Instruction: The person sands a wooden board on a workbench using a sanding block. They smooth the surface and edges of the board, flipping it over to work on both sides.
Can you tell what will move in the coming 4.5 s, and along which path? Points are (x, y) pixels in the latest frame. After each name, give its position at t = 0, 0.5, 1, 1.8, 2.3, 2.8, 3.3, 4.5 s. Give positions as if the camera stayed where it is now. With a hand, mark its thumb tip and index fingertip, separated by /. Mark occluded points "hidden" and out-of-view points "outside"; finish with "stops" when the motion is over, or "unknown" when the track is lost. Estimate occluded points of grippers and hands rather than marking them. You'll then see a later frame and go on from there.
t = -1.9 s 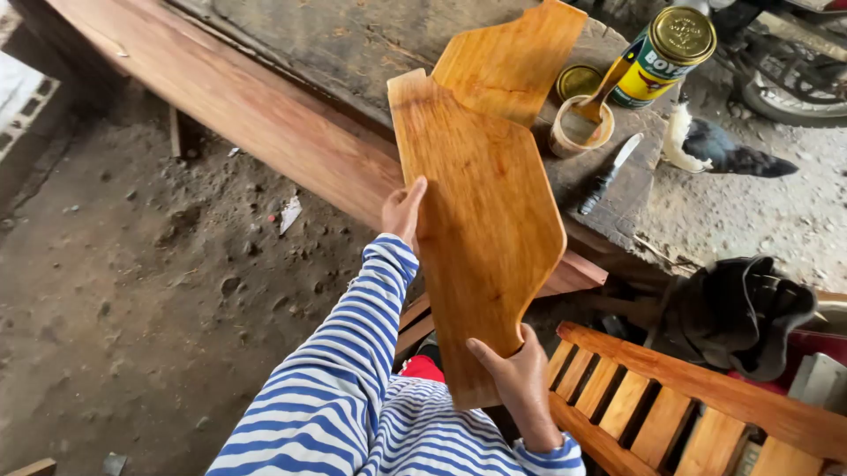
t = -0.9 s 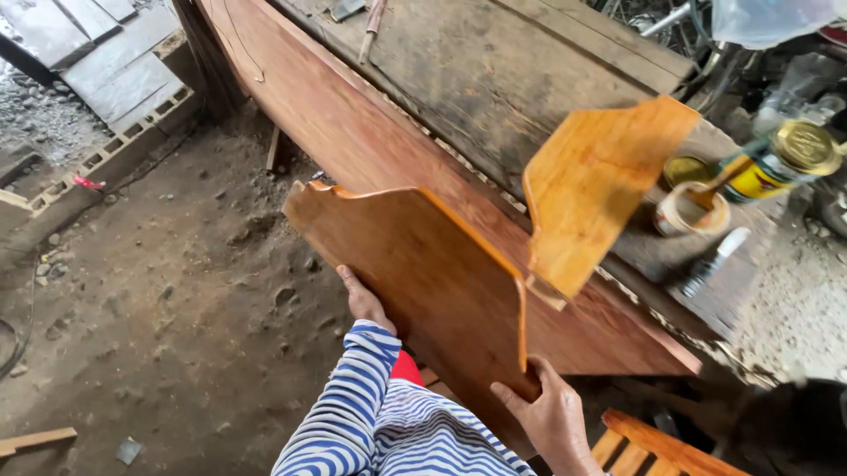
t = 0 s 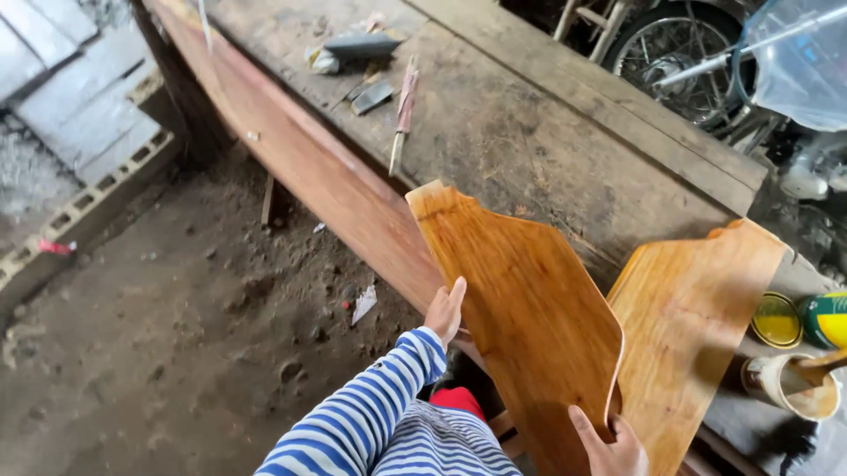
varnished shaped wooden board: (529, 324) (543, 266) (534, 214) (512, 161) (490, 165) (477, 163) (467, 143) (480, 151)
folded grey sandpaper piece: (372, 97) (372, 97) (372, 97) (377, 93) (368, 80) (457, 134) (463, 163) (503, 249)
left hand: (460, 278)/(462, 298) (484, 222)/(466, 238) (419, 134)/(412, 148) (383, 108)/(369, 86) (366, 85)/(366, 80) (449, 147)/(454, 143) (458, 173)/(462, 167) (502, 259)/(499, 263)
right hand: (574, 409)/(596, 419) (597, 323)/(607, 323) (593, 261)/(607, 259) (563, 202)/(574, 204) (533, 220)/(545, 224) (516, 228)/(536, 231) (522, 218)/(537, 201) (505, 320)/(503, 295)

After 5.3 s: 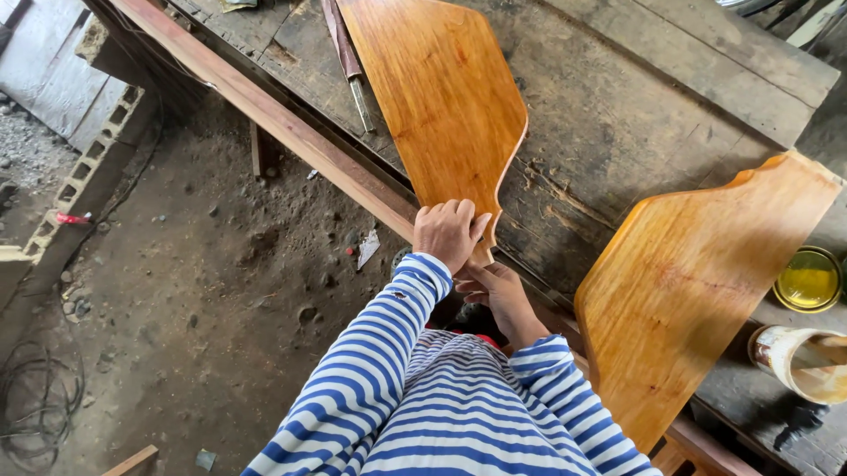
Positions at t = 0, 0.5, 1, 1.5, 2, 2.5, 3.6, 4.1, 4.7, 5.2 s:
folded grey sandpaper piece: (454, 185) (447, 160) (462, 227) (473, 246) (490, 262) (503, 252) (459, 237) (456, 242) (497, 243) (500, 256)
left hand: (488, 217)/(465, 222) (459, 139)/(434, 152) (466, 163)/(465, 201) (492, 187)/(486, 235) (477, 194)/(477, 235) (505, 237)/(505, 235) (459, 223)/(455, 227) (463, 223)/(472, 222) (488, 241)/(503, 242) (493, 255)/(506, 265)
right hand: (465, 261)/(466, 268) (464, 265)/(467, 271) (490, 253)/(489, 265) (468, 259)/(480, 238) (498, 257)/(510, 256) (509, 250)/(524, 256) (453, 267)/(460, 259) (447, 266)/(465, 242) (474, 263)/(493, 246) (483, 273)/(495, 260)

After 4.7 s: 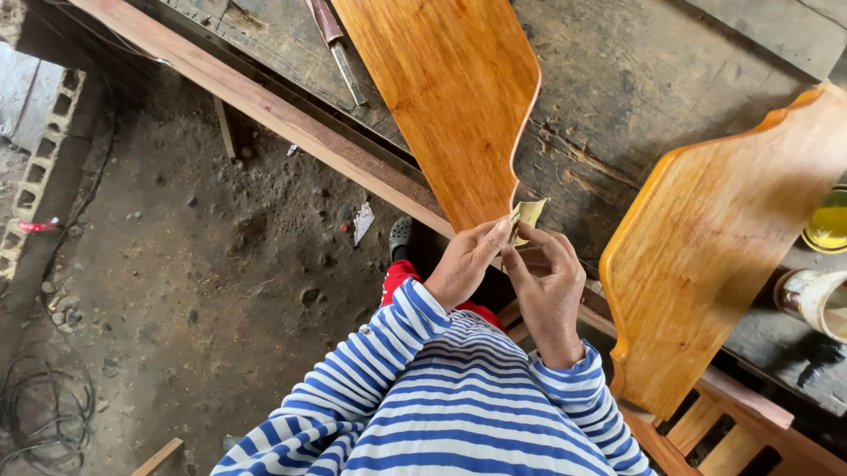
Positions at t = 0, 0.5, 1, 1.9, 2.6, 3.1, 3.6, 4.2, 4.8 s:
folded grey sandpaper piece: (523, 221) (526, 234) (496, 265) (433, 105) (478, 223) (462, 246) (486, 244) (463, 202) (465, 208)
left hand: (515, 221)/(526, 218) (519, 235)/(532, 242) (477, 236)/(487, 253) (420, 109)/(420, 98) (482, 212)/(482, 206) (463, 208)/(466, 219) (484, 228)/(498, 243) (458, 189)/(463, 197) (469, 235)/(488, 211)
right hand: (500, 246)/(518, 225) (510, 254)/(521, 238) (530, 246)/(522, 244) (500, 225)/(513, 233) (477, 230)/(498, 213) (478, 244)/(486, 248) (510, 257)/(508, 267) (494, 232)/(487, 248) (503, 227)/(508, 235)

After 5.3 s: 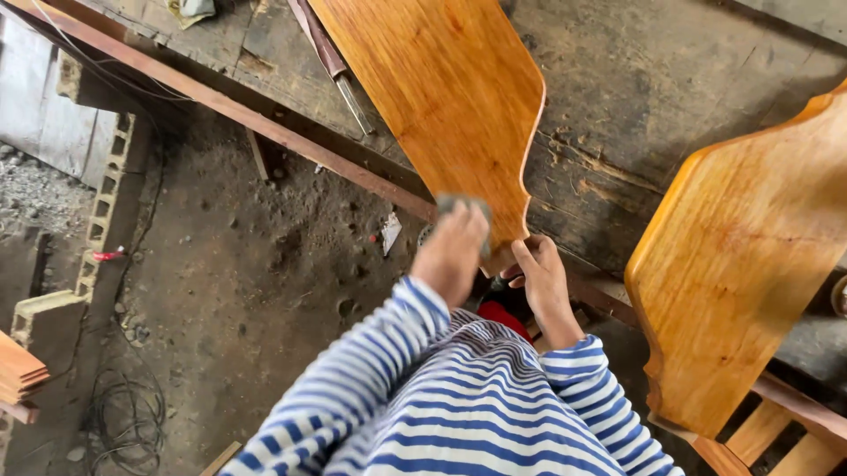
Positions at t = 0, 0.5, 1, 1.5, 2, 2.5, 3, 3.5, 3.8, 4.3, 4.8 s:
varnished shaped wooden board: (447, 82) (448, 80) (445, 91) (447, 94) (457, 117) (528, 103) (522, 70) (512, 56) stops
folded grey sandpaper piece: (463, 221) (425, 158) (453, 236) (427, 216) (446, 216) (473, 194) (450, 155) (439, 198) (449, 174) (451, 164) (464, 113)
left hand: (473, 246)/(483, 218) (445, 185)/(446, 151) (471, 262)/(479, 238) (414, 208)/(418, 203) (433, 193)/(444, 196) (467, 168)/(473, 174) (452, 124)/(447, 132) (442, 226)/(462, 201) (460, 208)/(474, 190) (457, 207)/(472, 182) (473, 156)/(483, 132)
right hand: (518, 241)/(521, 241) (520, 243)/(521, 247) (517, 261)/(515, 265) (510, 235)/(503, 241) (515, 247)/(525, 253) (517, 242)/(520, 248) (484, 225)/(467, 233) (477, 227)/(484, 237) (453, 194)/(450, 178) (458, 212)/(450, 179) (471, 195)/(467, 124)

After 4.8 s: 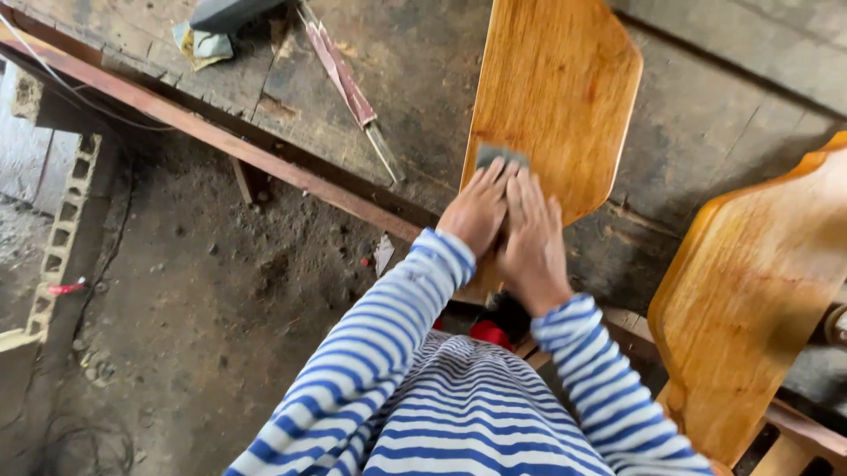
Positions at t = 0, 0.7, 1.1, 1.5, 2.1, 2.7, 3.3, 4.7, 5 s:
varnished shaped wooden board: (549, 112) (549, 106) (568, 44) (566, 47) (564, 56) (532, 136) (540, 131) (540, 139) (545, 133)
folded grey sandpaper piece: (502, 165) (483, 219) (496, 152) (500, 165) (498, 166) (464, 247) (462, 265) (491, 151) (472, 203)
left hand: (506, 205)/(516, 182) (483, 262)/(498, 233) (505, 189)/(520, 163) (510, 196)/(518, 170) (510, 200)/(517, 173) (469, 281)/(483, 255) (462, 300)/(480, 272) (490, 180)/(505, 154) (477, 233)/(488, 203)
right hand: (510, 246)/(510, 180) (493, 286)/(488, 229) (515, 200)/(509, 153) (518, 223)/(528, 230) (504, 216)/(495, 234) (472, 294)/(465, 312) (470, 289)/(464, 314) (470, 296)/(456, 318) (473, 295)/(458, 317)

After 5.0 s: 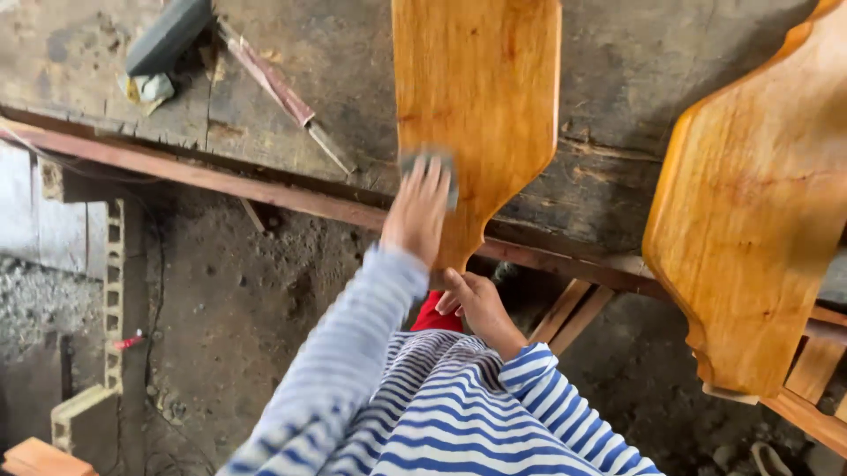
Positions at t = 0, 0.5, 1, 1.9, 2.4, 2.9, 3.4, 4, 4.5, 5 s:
folded grey sandpaper piece: (429, 177) (428, 136) (416, 117) (435, 234) (450, 107) (417, 89) (426, 202) (429, 208) outside (415, 85)
left hand: (441, 207)/(445, 173) (450, 164)/(446, 134) (430, 139)/(433, 113) (443, 287)/(451, 236) (455, 135)/(467, 100) (433, 118)/(433, 87) (431, 231)/(446, 202) (436, 238)/(443, 209) outside (420, 122)/(432, 84)
right hand: (446, 270)/(440, 295) (444, 272)/(441, 300) (443, 280)/(436, 300) (438, 283)/(439, 299) (446, 287)/(441, 299) (443, 286)/(440, 301) (441, 287)/(441, 303) (446, 287)/(443, 303) stops

